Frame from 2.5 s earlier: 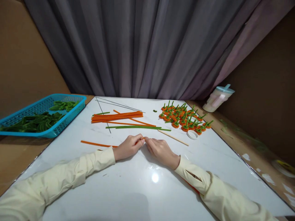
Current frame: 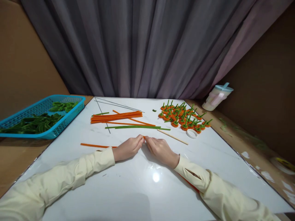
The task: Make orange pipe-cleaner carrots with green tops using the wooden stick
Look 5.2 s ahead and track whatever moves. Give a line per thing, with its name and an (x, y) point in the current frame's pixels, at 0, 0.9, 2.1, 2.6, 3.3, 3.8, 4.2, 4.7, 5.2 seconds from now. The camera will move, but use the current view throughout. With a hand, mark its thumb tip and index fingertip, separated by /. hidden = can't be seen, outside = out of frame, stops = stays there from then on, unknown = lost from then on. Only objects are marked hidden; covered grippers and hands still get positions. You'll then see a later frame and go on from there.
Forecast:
orange pipe cleaner: (112, 147) (112, 147) (112, 145) (108, 142) (100, 139) (101, 138) (108, 138) (109, 137) (110, 137)
orange pipe cleaner: (185, 180) (186, 181) (181, 176) (187, 182) (186, 180) (187, 181) (188, 182) (150, 148) (189, 182)
left hand: (143, 140)/(142, 145) (143, 140)/(142, 145) (136, 142)/(143, 137) (133, 142)/(139, 142) (138, 143)/(141, 145) (138, 143)/(141, 145) (138, 144)/(142, 145) (138, 144)/(139, 145) (135, 145)/(138, 147)
right hand: (149, 142)/(146, 143) (148, 143)/(145, 143) (148, 141)/(147, 143) (148, 145)/(145, 143) (146, 146)/(143, 143) (147, 146)/(144, 145) (148, 146)/(147, 148) (144, 145)/(144, 143) (145, 148)/(147, 150)

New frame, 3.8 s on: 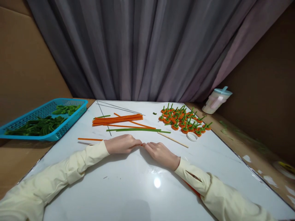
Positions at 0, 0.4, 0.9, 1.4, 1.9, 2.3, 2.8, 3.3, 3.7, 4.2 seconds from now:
orange pipe cleaner: (102, 140) (109, 141) (110, 139) (111, 139) (114, 136) (109, 137) (111, 138) (115, 135) (113, 137) (110, 137)
orange pipe cleaner: (187, 184) (188, 186) (150, 150) (189, 186) (193, 189) (148, 152) (183, 181) (182, 179) (182, 178) (184, 181)
left hand: (139, 146)/(141, 148) (139, 147)/(142, 148) (138, 147)/(140, 148) (136, 148)/(139, 150) (133, 147)/(138, 150) (135, 148)/(138, 151) (138, 147)/(137, 149) (132, 147)/(136, 151) (140, 149)/(136, 150) (135, 149)/(136, 152)
right hand: (147, 149)/(144, 148) (148, 149)/(147, 151) (144, 148)/(144, 146) (145, 151)/(147, 153) (147, 151)/(147, 155) (144, 151)/(147, 153) (146, 151)/(148, 152) (146, 151)/(147, 153) stops

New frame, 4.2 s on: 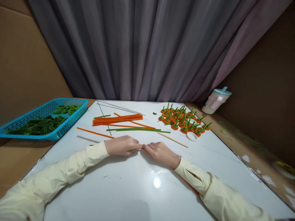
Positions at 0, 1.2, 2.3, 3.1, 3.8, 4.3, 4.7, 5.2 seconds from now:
orange pipe cleaner: (110, 137) (110, 143) (112, 143) (120, 140) (110, 133) (126, 125) (132, 125) (132, 124)
orange pipe cleaner: (183, 180) (185, 180) (159, 139) (158, 138) (152, 131) (168, 115) (162, 110) (164, 110)
thin wooden stick: (172, 140) (172, 140) (172, 140) (172, 140) (167, 138) (162, 143) (141, 153) (139, 153)
left hand: (135, 149)/(136, 151) (140, 147)/(137, 150) (138, 147)/(136, 151) (116, 137)/(118, 137) (104, 133)/(106, 134) (131, 125)/(128, 124) (136, 122)/(132, 123) (137, 120)/(133, 121)
right hand: (145, 150)/(146, 150) (147, 149)/(148, 148) (170, 128)/(171, 123) (180, 134)/(177, 129) (169, 135)/(170, 136) (168, 144)/(163, 142) (142, 153)/(135, 151) (134, 155)/(142, 156)

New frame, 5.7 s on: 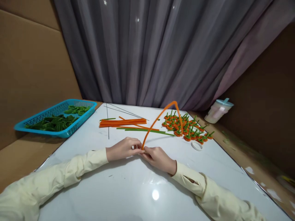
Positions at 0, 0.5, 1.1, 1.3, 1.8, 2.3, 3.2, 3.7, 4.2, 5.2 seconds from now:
orange pipe cleaner: (154, 122) (144, 121) (156, 117) (147, 120) (148, 119) (141, 126) (143, 132) (143, 131) (144, 129) (141, 127)
orange pipe cleaner: (180, 117) (170, 114) (186, 117) (170, 115) (175, 116) (163, 116) (161, 122) (162, 122) (164, 120) (164, 119)
thin wooden stick: (147, 155) (146, 154) (150, 151) (151, 152) (153, 152) (154, 152) (155, 154) (155, 153) (148, 154) (147, 149)
left hand: (143, 151)/(141, 152) (139, 144)/(139, 147) (140, 144)/(141, 147) (141, 145)/(141, 148) (141, 145)/(140, 148) (140, 146)/(139, 146) (142, 150)/(143, 152) (141, 150)/(142, 150) (140, 155)/(143, 153) (140, 147)/(144, 144)
right hand: (142, 154)/(144, 155) (139, 156)/(145, 157) (141, 150)/(148, 154) (141, 150)/(149, 155) (142, 151)/(148, 154) (143, 152)/(148, 155) (144, 151)/(147, 154) (144, 152)/(147, 154) (142, 155)/(144, 145) (144, 148)/(147, 143)

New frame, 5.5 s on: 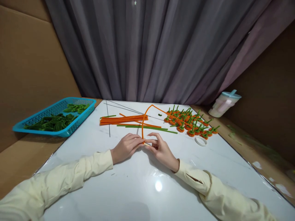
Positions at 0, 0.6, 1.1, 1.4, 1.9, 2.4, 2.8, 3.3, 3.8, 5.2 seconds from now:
orange pipe cleaner: (143, 122) (141, 124) (143, 123) (142, 124) (142, 125) (147, 118) (145, 120) (147, 119) (148, 120) (141, 130)
orange pipe cleaner: (167, 114) (166, 114) (166, 114) (166, 115) (166, 115) (173, 110) (169, 110) (171, 111) (169, 111) (162, 118)
thin wooden stick: (149, 145) (149, 146) (150, 146) (150, 145) (149, 147) (150, 145) (149, 146) (149, 146) (148, 148) (158, 149)
left hand: (142, 145)/(146, 140) (143, 145)/(145, 139) (144, 147)/(146, 139) (143, 146)/(146, 140) (143, 144)/(145, 140) (144, 142)/(142, 145) (144, 140)/(142, 148) (143, 142)/(144, 144) (141, 145)/(142, 141) (141, 146)/(145, 145)
right hand: (146, 145)/(149, 137) (145, 146)/(145, 141) (146, 146)/(144, 142) (146, 146)/(146, 141) (145, 147)/(143, 142) (146, 146)/(145, 142) (146, 146)/(143, 143) (145, 146)/(144, 143) (142, 149)/(145, 152) (149, 149)/(144, 144)

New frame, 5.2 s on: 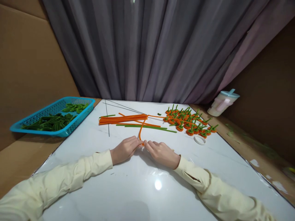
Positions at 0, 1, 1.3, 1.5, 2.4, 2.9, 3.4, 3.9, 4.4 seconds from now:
thin wooden stick: (158, 148) (151, 148) (152, 150) (152, 151) (152, 147) (152, 146) (150, 148) stops
left hand: (141, 145)/(145, 145) (141, 148)/(146, 147) (141, 147)/(145, 149) (142, 149)/(145, 149) (141, 142)/(143, 142) (144, 139)/(144, 149) (144, 143)/(141, 154) (143, 145)/(140, 152) (143, 145)/(141, 152)
right hand: (148, 148)/(144, 144) (145, 143)/(147, 152) (145, 142)/(147, 153) (145, 142)/(148, 154) (146, 148)/(146, 150) (146, 147)/(145, 148) (146, 150)/(143, 149) (146, 151)/(145, 151) (145, 146)/(146, 151)

